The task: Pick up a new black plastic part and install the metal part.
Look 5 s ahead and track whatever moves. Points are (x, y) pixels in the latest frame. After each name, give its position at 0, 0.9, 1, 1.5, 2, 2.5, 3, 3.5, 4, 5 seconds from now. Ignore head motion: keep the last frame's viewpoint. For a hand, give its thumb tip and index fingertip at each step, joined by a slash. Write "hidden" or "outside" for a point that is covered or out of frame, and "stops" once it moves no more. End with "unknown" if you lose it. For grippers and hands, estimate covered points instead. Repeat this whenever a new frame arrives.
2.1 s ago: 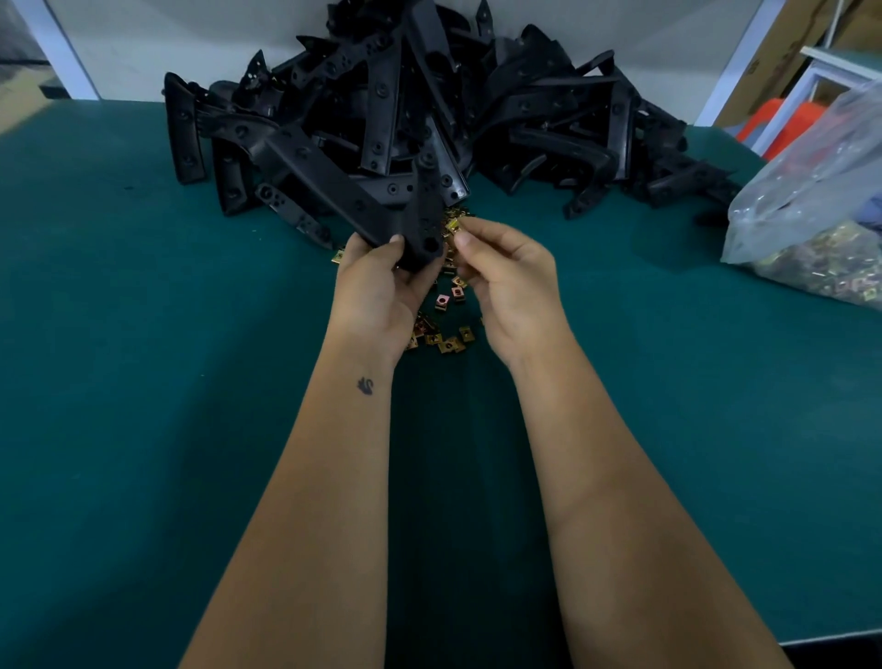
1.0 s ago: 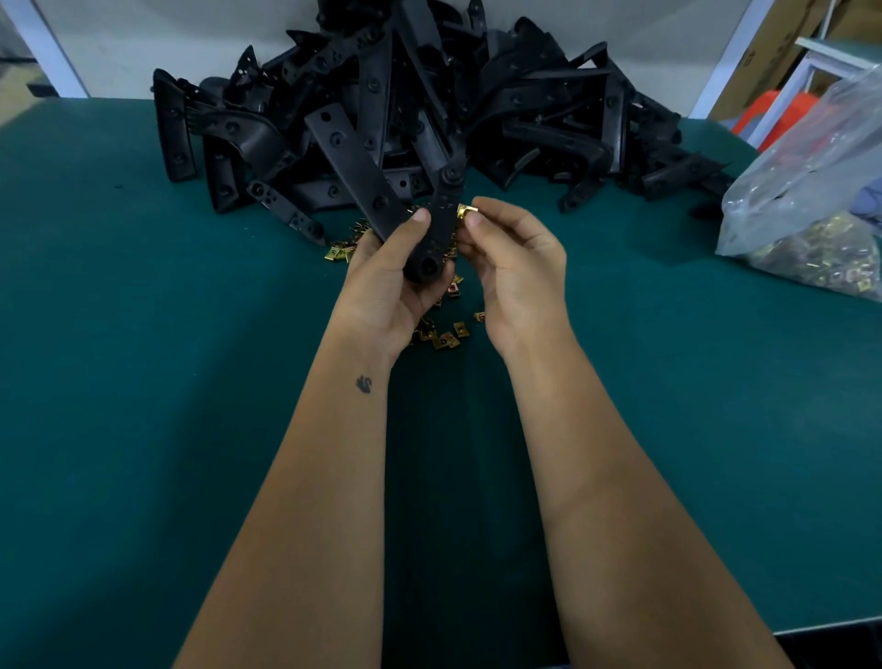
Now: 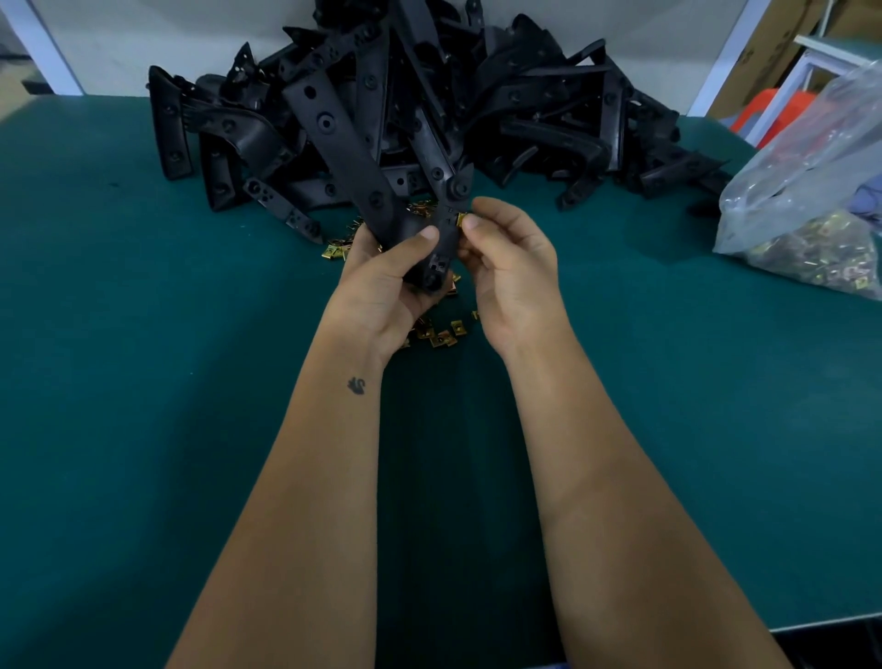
black angled plastic bracket: (378, 203) (312, 212) (311, 215) (306, 225) (308, 227) (328, 224) (345, 219) (346, 218) (349, 220) (358, 215)
brass metal clip: (462, 219) (370, 182) (363, 182) (352, 185) (354, 188) (377, 190) (401, 187) (403, 187) (405, 189) (417, 190)
brass metal clip: hidden (458, 327) (458, 327) (458, 327) (455, 330) (445, 287) (439, 228) (430, 228) (435, 229) (430, 239)
left hand: (437, 234)/(421, 210) (369, 212)/(364, 220) (365, 210)/(363, 219) (354, 211)/(356, 217) (357, 214)/(359, 220) (374, 214)/(380, 221) (394, 219)/(404, 212) (396, 222)/(409, 211) (398, 221)/(413, 214) (404, 224)/(414, 215)
right hand: (460, 228)/(470, 211) (527, 270)/(530, 284) (510, 275)/(515, 294) (441, 301)/(455, 304) (440, 328)/(458, 326) (448, 288)/(450, 284) (446, 233)/(439, 216) (438, 237)/(434, 219) (443, 234)/(437, 215) (435, 245)/(440, 227)

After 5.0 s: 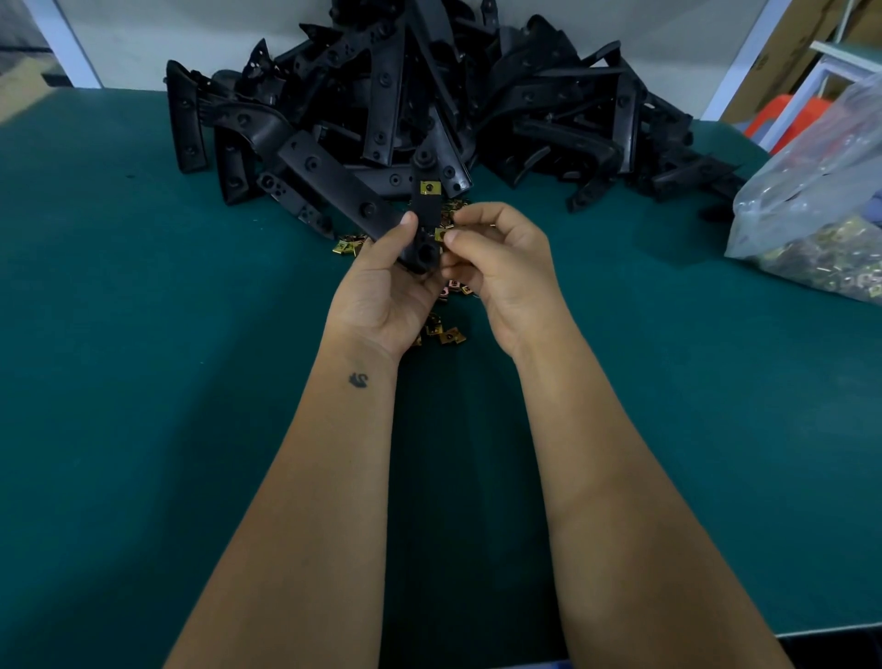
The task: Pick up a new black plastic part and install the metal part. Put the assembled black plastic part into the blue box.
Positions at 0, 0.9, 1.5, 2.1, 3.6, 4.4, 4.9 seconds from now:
black angled plastic bracket: (371, 211) (403, 204) (399, 208) (366, 222) outside outside outside
brass metal clip: (430, 188) (460, 191) (462, 200) (395, 166) outside hidden hidden
brass metal clip: (441, 236) (445, 232) (462, 250) (417, 204) outside outside outside
left hand: (416, 221)/(425, 212) (438, 214)/(452, 207) (450, 232)/(465, 212) (395, 206)/(442, 207) outside outside outside
right hand: (446, 242)/(452, 224) (446, 218)/(449, 223) (469, 202)/(450, 218) (405, 241)/(416, 234) outside outside outside

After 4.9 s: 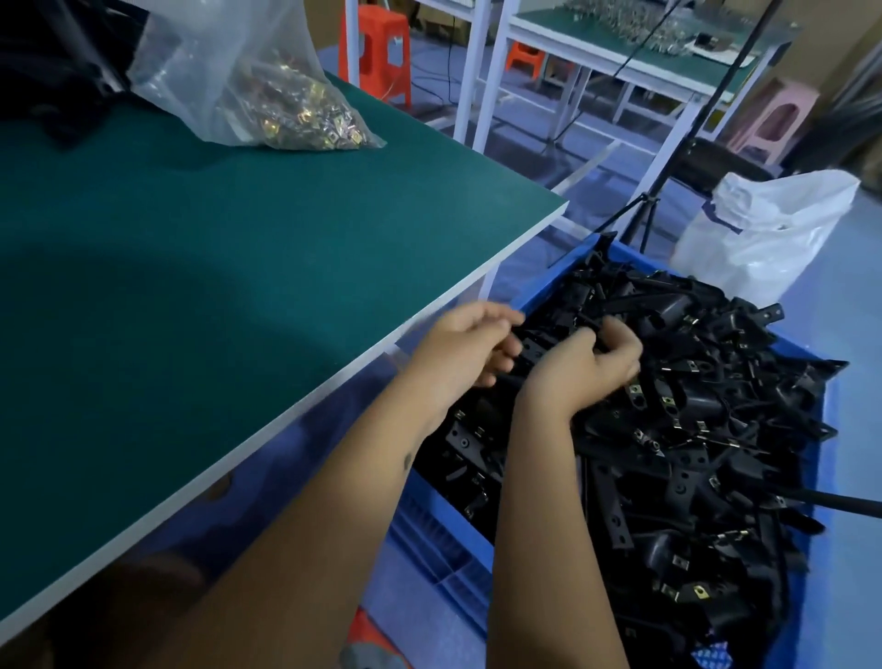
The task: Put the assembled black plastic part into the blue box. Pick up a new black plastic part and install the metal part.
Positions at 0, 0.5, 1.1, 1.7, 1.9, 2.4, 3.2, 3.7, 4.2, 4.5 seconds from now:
left hand: (494, 325)/(522, 325) (26, 193)/(45, 180) outside outside outside outside outside outside outside outside
right hand: (583, 339)/(601, 318) (90, 189)/(40, 177) outside outside outside outside outside outside outside outside

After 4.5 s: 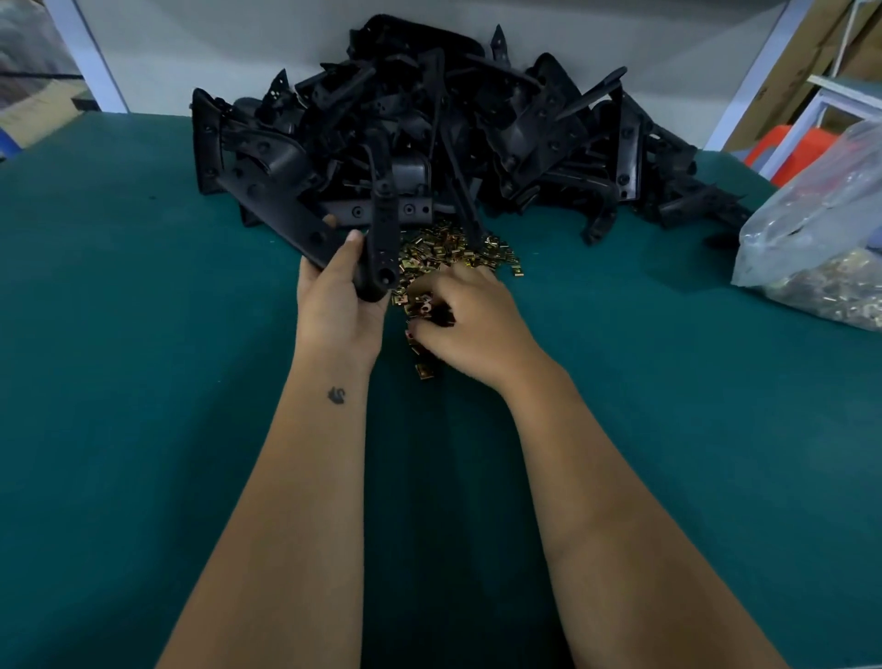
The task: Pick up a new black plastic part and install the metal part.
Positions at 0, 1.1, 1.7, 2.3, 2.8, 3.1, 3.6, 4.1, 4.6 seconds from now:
black angled plastic bracket: (317, 237) (338, 242) (392, 218) (387, 219) (364, 229) (354, 225) (362, 233) (377, 228) (366, 222)
brass metal clip: hidden (446, 274) (458, 241) (452, 240) (480, 235) (466, 235) stops
left hand: (360, 238)/(346, 221) (403, 255)/(365, 224) (424, 275)/(443, 222) (442, 254)/(450, 251) (393, 246)/(403, 246) (391, 241)/(405, 243) (414, 232)/(411, 225) (445, 249)/(451, 237) (446, 251)/(448, 224)
right hand: (411, 318)/(407, 288) (448, 283)/(438, 264) (458, 253)/(459, 235) (458, 253)/(452, 234) (486, 247)/(485, 236) (471, 248)/(469, 239) (456, 254)/(458, 236) (470, 248)/(468, 243) (465, 243)/(463, 239)

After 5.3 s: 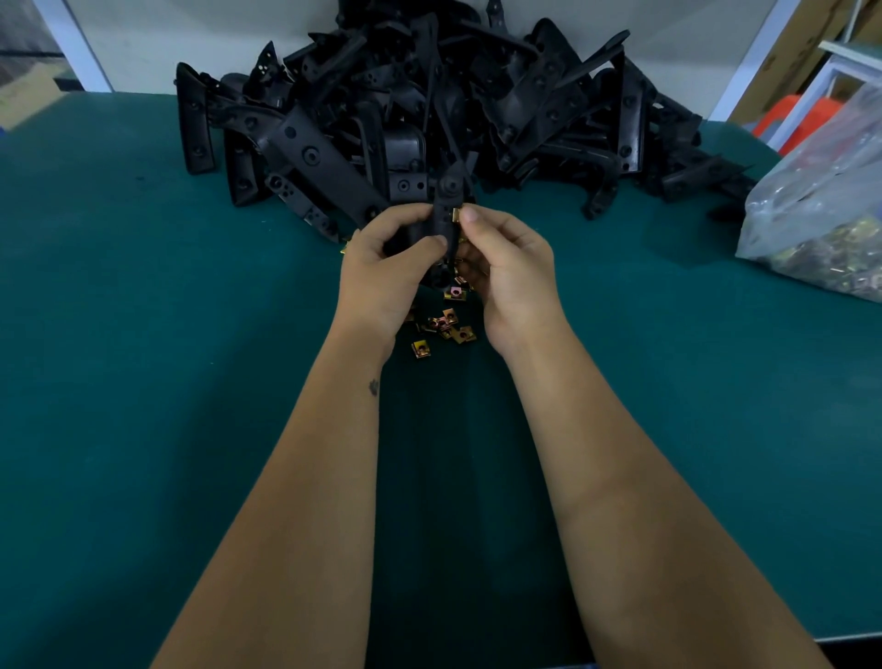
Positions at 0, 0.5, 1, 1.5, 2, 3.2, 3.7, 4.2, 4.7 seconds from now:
black angled plastic bracket: (361, 203) (363, 203) (366, 199) (365, 200) (367, 200) (371, 202) (340, 214) (320, 229) (328, 231)
brass metal clip: (456, 214) (463, 213) (462, 216) (460, 218) (463, 218) (455, 223) (414, 194) (328, 172) (341, 171)
left hand: (443, 239)/(446, 209) (444, 238)/(445, 206) (451, 234)/(443, 203) (453, 233)/(443, 203) (457, 238)/(444, 208) (457, 240)/(447, 206) (410, 215)/(408, 198) (327, 201)/(349, 209) (341, 202)/(361, 213)
right hand: (459, 219)/(455, 217) (463, 218)/(459, 218) (460, 221)/(456, 221) (461, 223)/(460, 229) (463, 222)/(460, 229) (454, 225)/(454, 231) (490, 205)/(444, 215) (397, 284)/(416, 287) (429, 253)/(423, 246)

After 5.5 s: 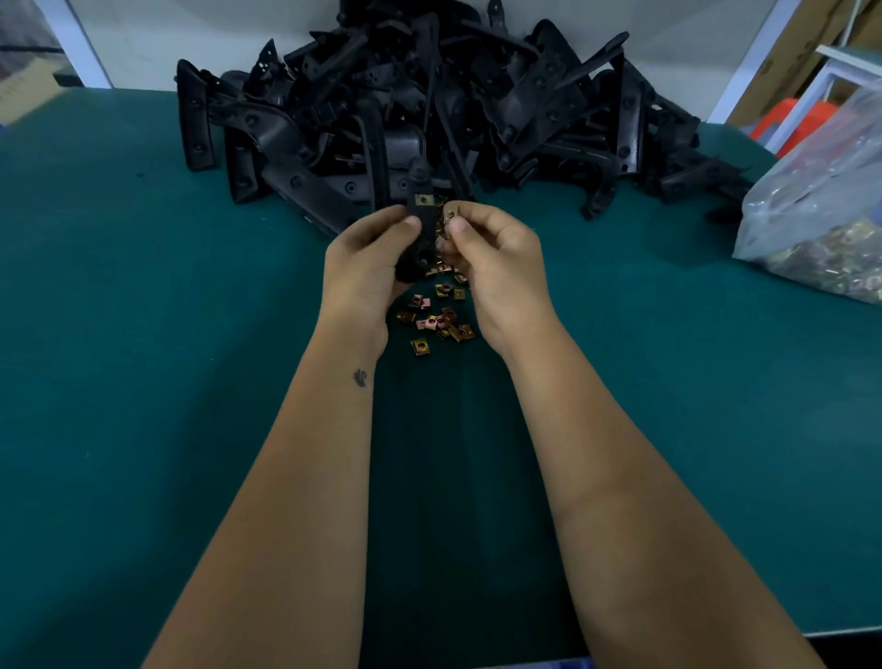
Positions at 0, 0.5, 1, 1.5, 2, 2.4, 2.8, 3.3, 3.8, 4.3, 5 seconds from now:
black angled plastic bracket: (345, 217) (401, 211) (408, 214) (407, 213) (414, 205) (406, 201) (396, 193) (377, 203) (392, 207) (354, 219) (354, 211)
brass metal clip: (425, 200) hidden hidden hidden hidden hidden hidden (422, 225) (445, 218) (390, 192) (408, 200)
brass metal clip: (451, 215) (435, 238) (428, 240) (425, 238) (432, 231) (425, 227) (439, 222) (455, 218) (453, 205) (443, 214) (422, 231)
left hand: (414, 221)/(410, 211) (416, 245)/(439, 237) (423, 233)/(436, 234) (418, 231)/(427, 228) (418, 228)/(433, 223) (412, 226)/(425, 223) (387, 221)/(401, 212) (373, 220)/(379, 203) (418, 222)/(437, 218) (380, 207)/(400, 210) (395, 217)/(409, 206)
right hand: (450, 225)/(443, 210) (446, 246)/(434, 224) (436, 247)/(428, 238) (428, 247)/(423, 239) (434, 237)/(431, 233) (429, 233)/(426, 232) (440, 225)/(439, 227) (458, 234)/(459, 226) (458, 224)/(457, 214) (449, 221)/(448, 224) (428, 234)/(425, 237)

